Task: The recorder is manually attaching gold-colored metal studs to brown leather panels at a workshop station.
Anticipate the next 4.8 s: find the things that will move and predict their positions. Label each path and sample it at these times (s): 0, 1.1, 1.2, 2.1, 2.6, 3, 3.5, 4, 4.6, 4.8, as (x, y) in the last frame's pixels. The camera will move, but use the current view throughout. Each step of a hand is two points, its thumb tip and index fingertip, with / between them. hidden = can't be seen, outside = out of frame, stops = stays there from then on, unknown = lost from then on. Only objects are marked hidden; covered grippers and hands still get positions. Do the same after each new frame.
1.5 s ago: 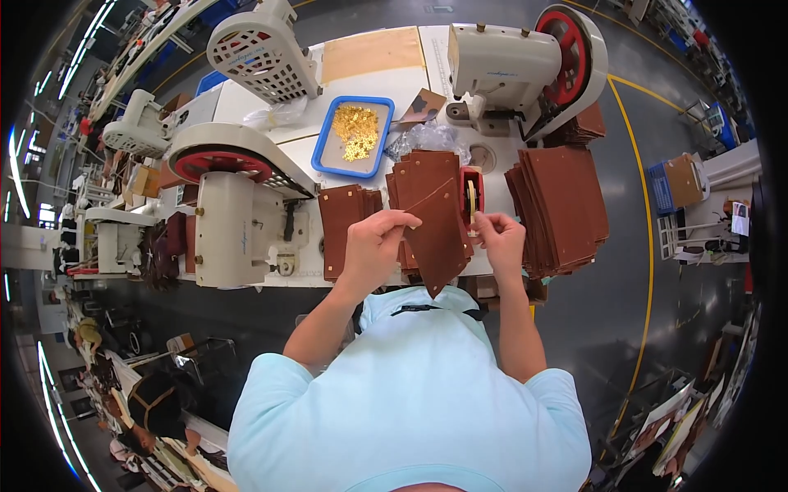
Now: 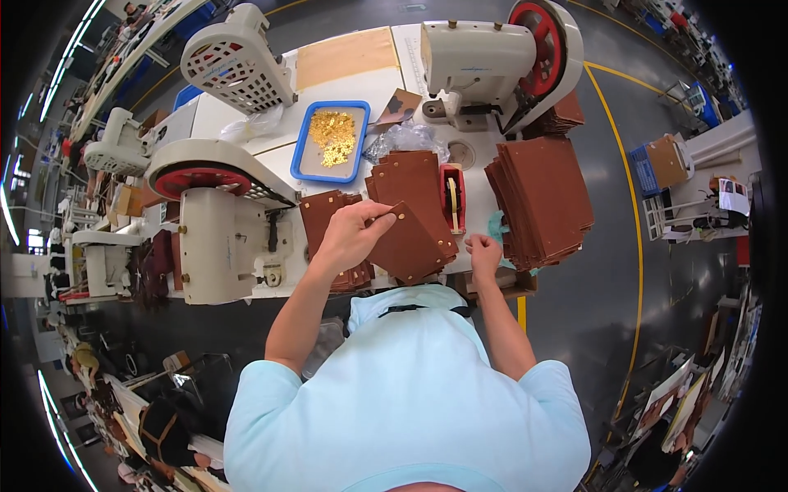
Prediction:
left hand: (393, 221)/(393, 213) (410, 244)/(417, 234) (409, 244)/(417, 234) (382, 265)/(376, 246) (390, 246)/(385, 235) (388, 244)/(384, 234) (391, 248)/(386, 236) (386, 244)/(391, 237) (396, 247)/(393, 236) (394, 244)/(387, 233)
right hand: (469, 236)/(468, 240) (425, 239)/(425, 243) (425, 238)/(425, 243) (449, 228)/(448, 221) (471, 234)/(472, 217) (468, 228)/(472, 219) (461, 208)/(462, 221) (455, 192)/(451, 200) (459, 228)/(456, 226) (462, 230)/(462, 233)

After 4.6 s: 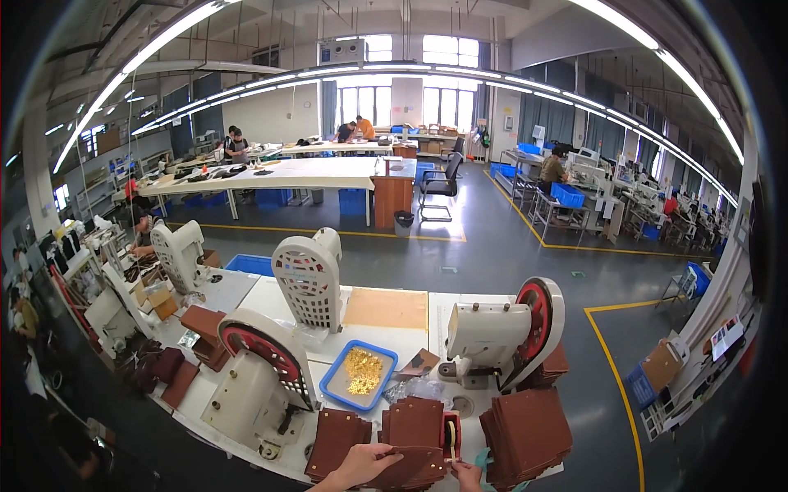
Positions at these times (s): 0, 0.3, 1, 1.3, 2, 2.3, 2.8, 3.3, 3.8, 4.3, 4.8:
brown leather panel: (409, 466) (403, 465) (408, 454) (406, 441) (431, 423) (430, 420) (428, 424) (416, 441) (415, 445) (409, 446) (411, 440)
left hand: (400, 457)/(398, 451) (399, 454)/(394, 447) (405, 442)/(402, 435) (396, 423)/(392, 418) (410, 428)/(413, 421) (412, 427)/(417, 420) (413, 432)/(419, 423) (397, 412)/(399, 408) (404, 420)/(406, 419) (404, 427)/(400, 419) (402, 434)/(408, 429)
right hand: (449, 462)/(447, 462) (452, 466)/(451, 468) (459, 467)/(460, 469) (478, 457)/(476, 458) (421, 432)/(418, 433) (423, 427)/(419, 429) (422, 429)/(421, 432) (450, 424)/(445, 432) (462, 461)/(465, 461) (449, 459)/(450, 460) (450, 461)/(448, 463)

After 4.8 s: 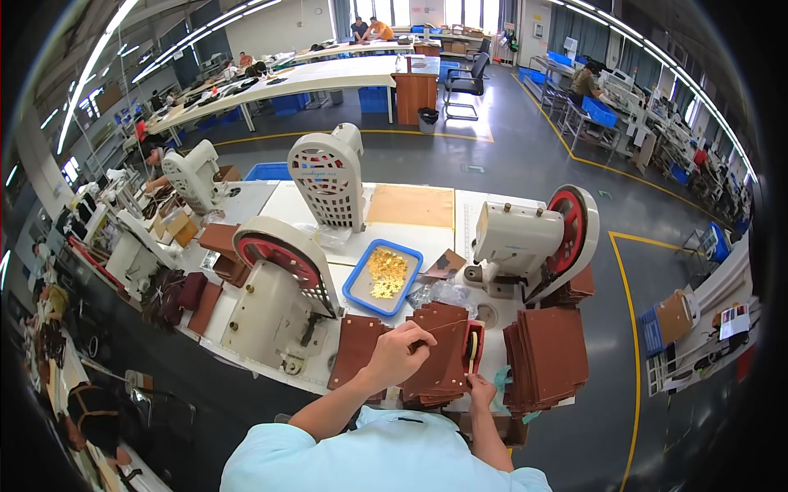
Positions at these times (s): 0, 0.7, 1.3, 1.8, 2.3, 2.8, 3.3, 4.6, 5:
brown leather panel: (435, 354) (439, 352) (445, 353) (438, 350) (434, 339) (466, 341) (469, 335) (433, 346) (392, 338)
left hand: (425, 347)/(432, 342) (426, 345)/(431, 339) (427, 342)/(429, 335) (426, 336)/(433, 330) (421, 333)/(421, 312) (430, 347)/(438, 334) (435, 350)/(444, 340) (390, 302)/(402, 301) (376, 349)/(378, 336)
right hand: (470, 375)/(467, 377) (469, 379)/(467, 381) (468, 381)/(466, 384) (471, 380)/(471, 382) (494, 369)/(491, 372) (450, 350)/(448, 351) (450, 350)/(448, 351) (450, 365)/(449, 360) (439, 366)/(436, 364)

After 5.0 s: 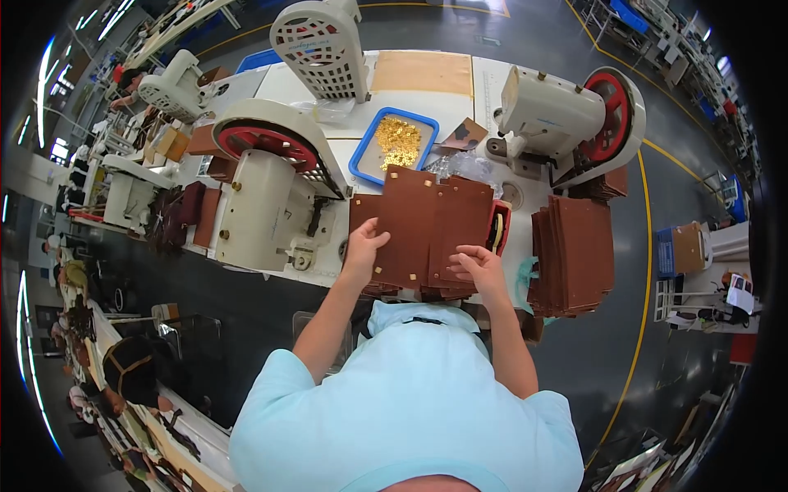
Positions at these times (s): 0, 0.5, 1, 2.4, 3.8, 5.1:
brown leather panel: (405, 229) (369, 241) (357, 245) stops
brown leather panel: (461, 230) (461, 230) (461, 236) (458, 249) (448, 252) (448, 243)
left hand: (389, 234)/(390, 219) (365, 251)/(357, 234) (464, 207)/(450, 184) (446, 217)/(440, 209) (445, 215)/(441, 205) (432, 214)/(434, 199)
right hand: (461, 255)/(457, 251) (503, 259)/(511, 254) (492, 261)/(492, 262) (490, 265)/(487, 268) (493, 268)/(494, 271) (524, 246)/(521, 245)

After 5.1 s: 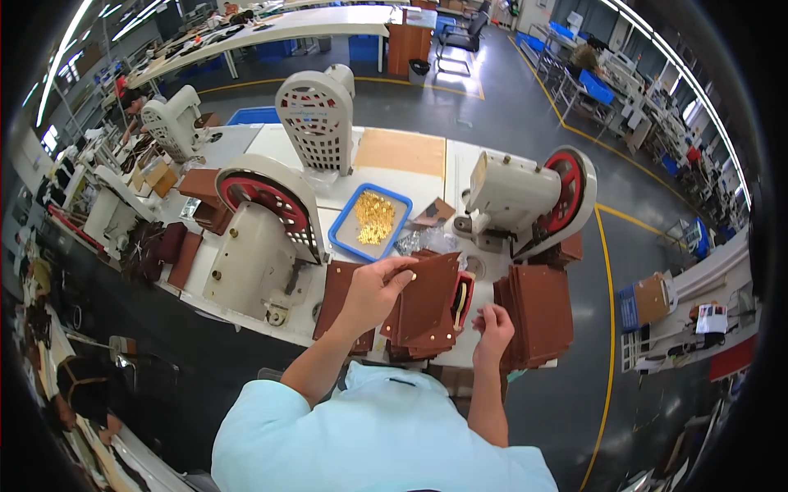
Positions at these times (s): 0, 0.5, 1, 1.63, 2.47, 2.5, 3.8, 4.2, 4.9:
brown leather panel: (425, 298) (443, 285) (447, 281) (445, 282) (427, 290) (426, 289) (409, 307) stops
left hand: (411, 275)/(412, 264) (420, 288)/(430, 271) (425, 288)/(435, 273) (425, 290)/(434, 277) (407, 256)/(410, 250) (405, 254)/(408, 248) (380, 280)/(383, 265) (396, 287)/(394, 273) (413, 288)/(414, 279)
right hand: (487, 307)/(485, 306) (433, 298)/(429, 298) (438, 291)/(432, 291) (432, 291)/(430, 293) (477, 294)/(471, 302) (485, 296)/(479, 302) (452, 327)/(450, 330) (453, 330)/(450, 335) (460, 338)/(458, 343)

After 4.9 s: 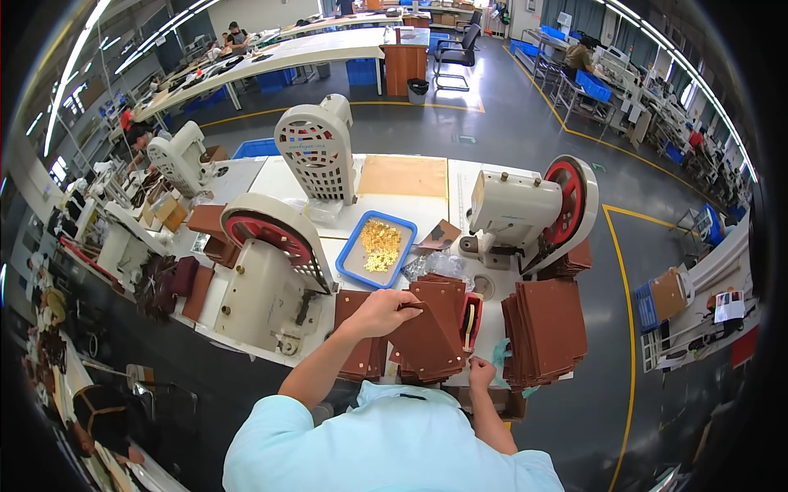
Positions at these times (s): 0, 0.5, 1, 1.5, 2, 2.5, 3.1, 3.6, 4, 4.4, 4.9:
brown leather panel: (421, 332) (446, 323) (443, 319) (432, 332) (424, 336) (355, 329) (356, 319) stops
brown leather panel: (439, 291) (439, 291) (439, 291) (439, 291) (439, 291) (439, 291) (420, 333) (418, 332) (420, 323) (432, 312) (467, 323)
left hand: (417, 314)/(418, 305) (428, 305)/(430, 299) (433, 315)/(438, 307) (427, 317)/(431, 311) (386, 303)/(395, 300) (354, 288)/(356, 290) (389, 361)/(383, 347) (421, 321)/(410, 295) (413, 302)/(408, 288) (406, 287)/(403, 282) (427, 318)/(431, 324)
right hand: (472, 357)/(472, 362) (452, 318)/(447, 321) (443, 316)/(439, 318) (441, 313)/(447, 329) (506, 309)/(498, 318) (475, 342)/(481, 340) (466, 346)/(468, 348) (465, 349)/(463, 354) (463, 353)/(459, 358) (464, 355)/(464, 359) (445, 334)/(444, 333)

